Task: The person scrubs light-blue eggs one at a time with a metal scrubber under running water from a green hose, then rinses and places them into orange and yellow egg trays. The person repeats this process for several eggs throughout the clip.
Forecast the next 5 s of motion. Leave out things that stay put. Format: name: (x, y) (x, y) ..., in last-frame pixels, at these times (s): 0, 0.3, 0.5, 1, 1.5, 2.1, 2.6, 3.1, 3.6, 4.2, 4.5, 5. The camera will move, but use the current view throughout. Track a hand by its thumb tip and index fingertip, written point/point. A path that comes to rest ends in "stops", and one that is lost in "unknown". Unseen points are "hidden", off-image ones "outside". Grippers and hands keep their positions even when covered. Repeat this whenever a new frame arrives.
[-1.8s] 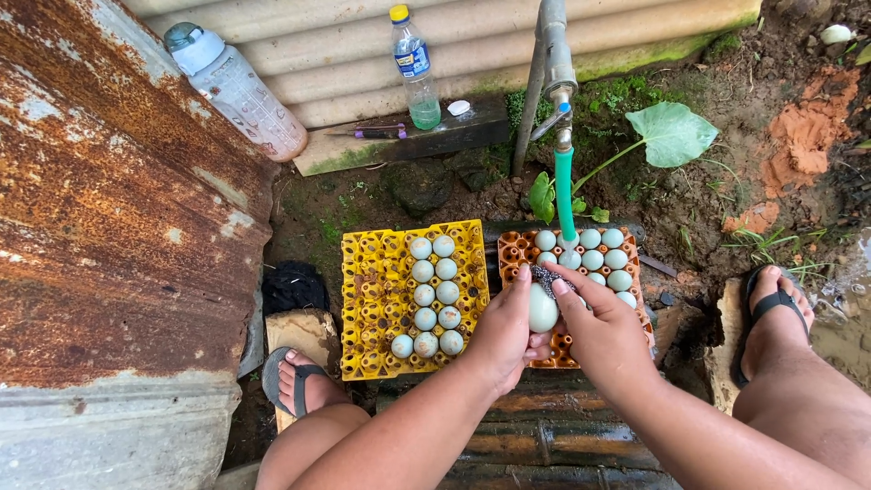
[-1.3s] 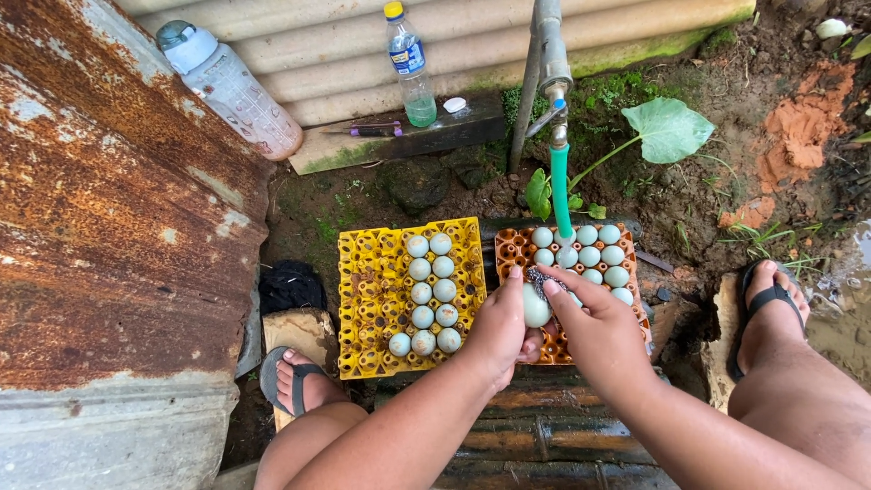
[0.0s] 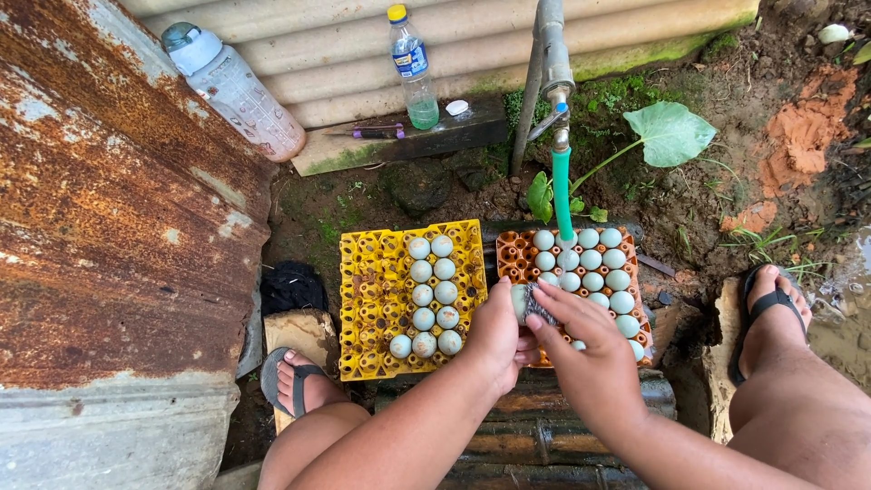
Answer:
metal scrubber: (538, 305) (540, 303) (540, 301) (544, 286) (535, 297) (535, 293) (539, 301) (534, 285) (537, 308) (539, 297) (538, 305) (539, 286)
left hand: (508, 281)/(533, 306) (510, 283)/(534, 304) (509, 278)/(528, 299) (514, 272)/(538, 306) (509, 275)/(533, 306) (515, 285)/(536, 306) (508, 269)/(538, 295) (512, 274)/(544, 310) (505, 283)/(522, 297) (507, 274)/(541, 291) (502, 276)/(535, 286) (513, 282)/(543, 305)
right hand: (532, 327)/(535, 289) (534, 326)/(538, 291) (534, 327)/(539, 290) (545, 302)/(541, 273) (534, 314)/(530, 281) (540, 307)/(533, 280) (544, 316)/(535, 286) (548, 293)/(534, 272) (544, 325)/(533, 293) (549, 314)/(536, 285) (546, 327)/(533, 297) (555, 304)/(543, 274)

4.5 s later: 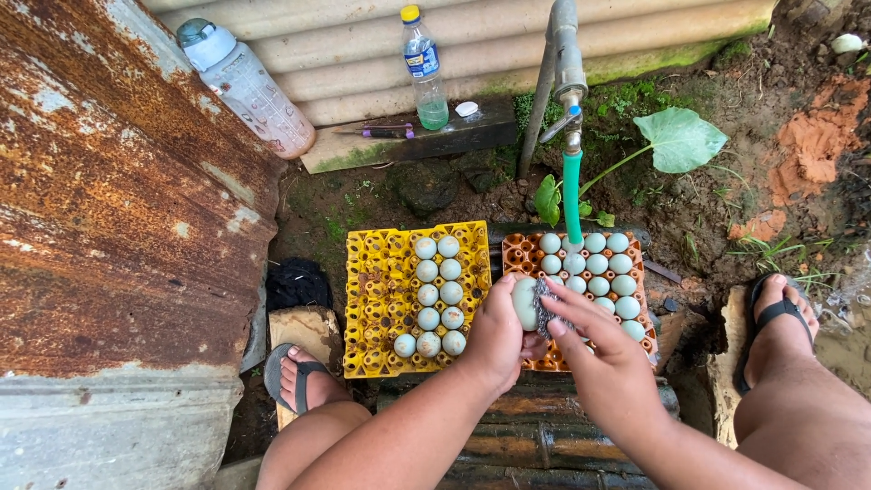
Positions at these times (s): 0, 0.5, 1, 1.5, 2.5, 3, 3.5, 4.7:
metal scrubber: (544, 306) (546, 287) (548, 298) (542, 308) (543, 309) (545, 284) (547, 304) (543, 283)
left hand: (508, 277)/(541, 288) (519, 283)/(548, 307) (516, 282)/(542, 308) (512, 283)/(532, 305) (510, 278)/(537, 296) (524, 283)/(548, 308) (513, 267)/(535, 304) (520, 273)/(546, 302)
right hand: (552, 328)/(540, 299) (561, 306)/(550, 276) (555, 318)/(551, 279) (548, 330)/(539, 295) (553, 328)/(543, 295) (560, 293)/(548, 273) (552, 323)/(546, 291) (558, 300)/(549, 269)

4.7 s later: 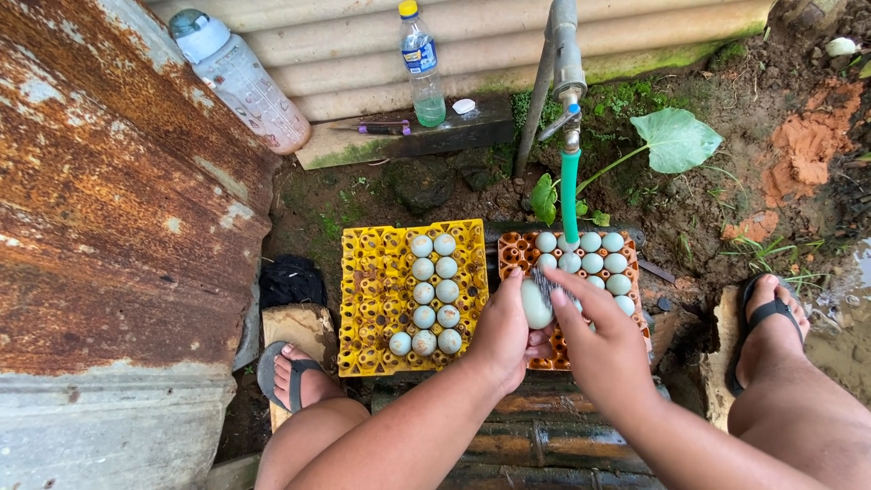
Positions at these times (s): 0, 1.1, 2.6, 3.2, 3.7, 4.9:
light-blue egg: (535, 304) (535, 280) (545, 293) (545, 297) (533, 293) (545, 289)
left hand: (519, 271)/(544, 300) (520, 251)/(547, 276) (523, 259)/(552, 293) (527, 263)/(552, 288) (518, 269)/(543, 293) (531, 262)/(555, 280)

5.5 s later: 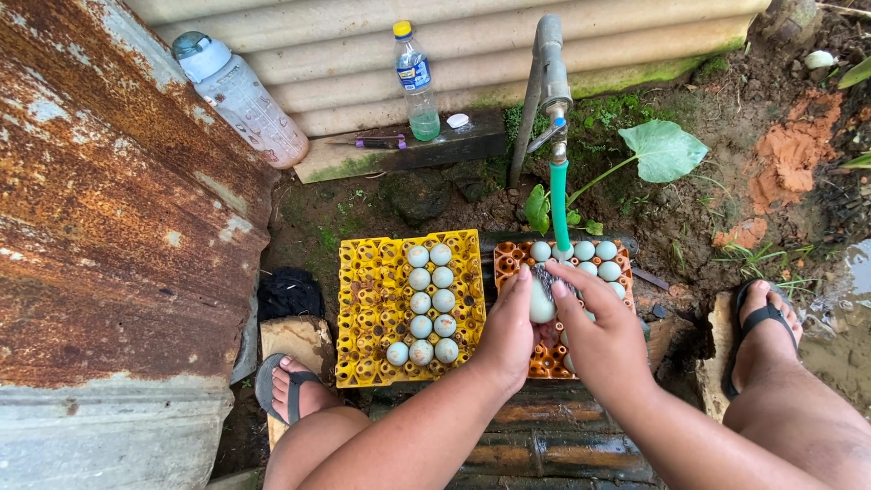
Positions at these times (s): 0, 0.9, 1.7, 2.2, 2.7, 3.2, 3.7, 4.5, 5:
light-blue egg: (540, 298) (533, 301) (537, 293) (526, 289) (542, 298) (520, 282) (487, 260) (552, 270) (560, 265)
metal scrubber: (544, 276) (544, 292) (548, 271) (545, 293) (551, 279) (539, 298) (539, 348) stops
left hand: (522, 269)/(547, 274) (515, 276)/(549, 298) (518, 271)/(542, 284) (507, 269)/(537, 282) (529, 269)/(543, 283) (507, 256)/(519, 273) (477, 241)/(495, 244) (545, 252)/(555, 255) (542, 251)/(558, 259)
right hand: (558, 291)/(548, 266) (552, 305)/(543, 276) (557, 282)/(547, 256) (548, 311)/(543, 279) (558, 289)/(548, 264) (546, 307)/(539, 284) (539, 350)/(539, 343) (577, 275)/(572, 276) (560, 267)/(560, 248)

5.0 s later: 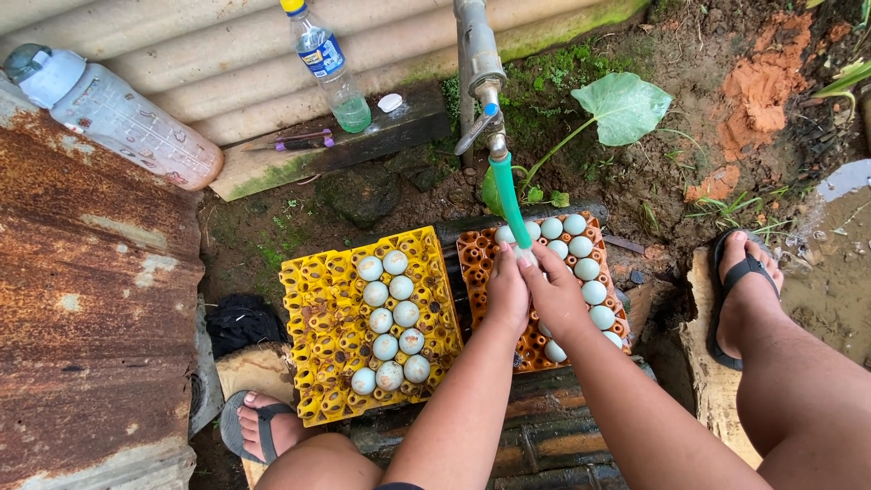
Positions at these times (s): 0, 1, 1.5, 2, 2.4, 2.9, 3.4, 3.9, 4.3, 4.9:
left hand: (503, 242)/(522, 248) (505, 239)/(523, 239) (518, 240)/(529, 237) (509, 238)/(523, 243) (508, 235)/(526, 234) (500, 236)/(516, 231) (513, 234)/(525, 231) (504, 240)/(516, 230) (515, 240)/(531, 237) (511, 244)/(527, 244)
right hand: (523, 263)/(522, 240) (518, 252)/(514, 234) (514, 241)/(508, 224) (522, 246)/(514, 228) (527, 241)/(517, 225) (527, 244)/(516, 229) (535, 241)/(522, 228) (530, 237)/(515, 225) (539, 241)/(522, 228) (537, 231)/(518, 219)

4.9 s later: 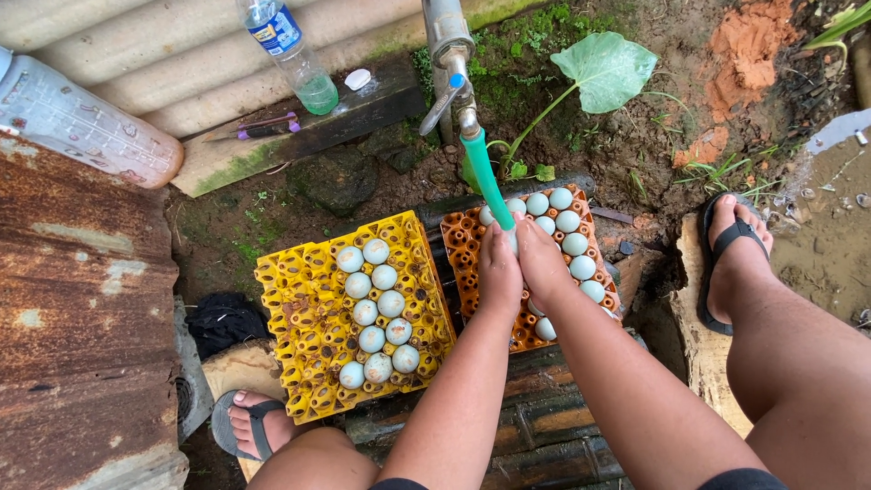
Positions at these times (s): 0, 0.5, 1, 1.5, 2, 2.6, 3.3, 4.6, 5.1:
light-blue egg: (512, 241) (506, 251) (498, 260) (508, 245) (519, 245) (512, 234) (510, 253) (507, 264) (503, 245)
left hand: (494, 227)/(511, 225) (487, 232)/(509, 233) (476, 243)/(503, 244) (487, 236)/(513, 235) (485, 226)/(510, 225) (493, 226)/(513, 225) (504, 235)/(526, 229) (491, 254)/(502, 240) (496, 224)/(505, 227)
right hand: (520, 212)/(500, 200) (523, 222)/(500, 210) (523, 228)/(494, 222) (494, 248)/(500, 225) (538, 207)/(513, 222) (510, 237)/(504, 216) (529, 225)/(506, 221) (492, 237)/(484, 214) (501, 224)/(491, 212)

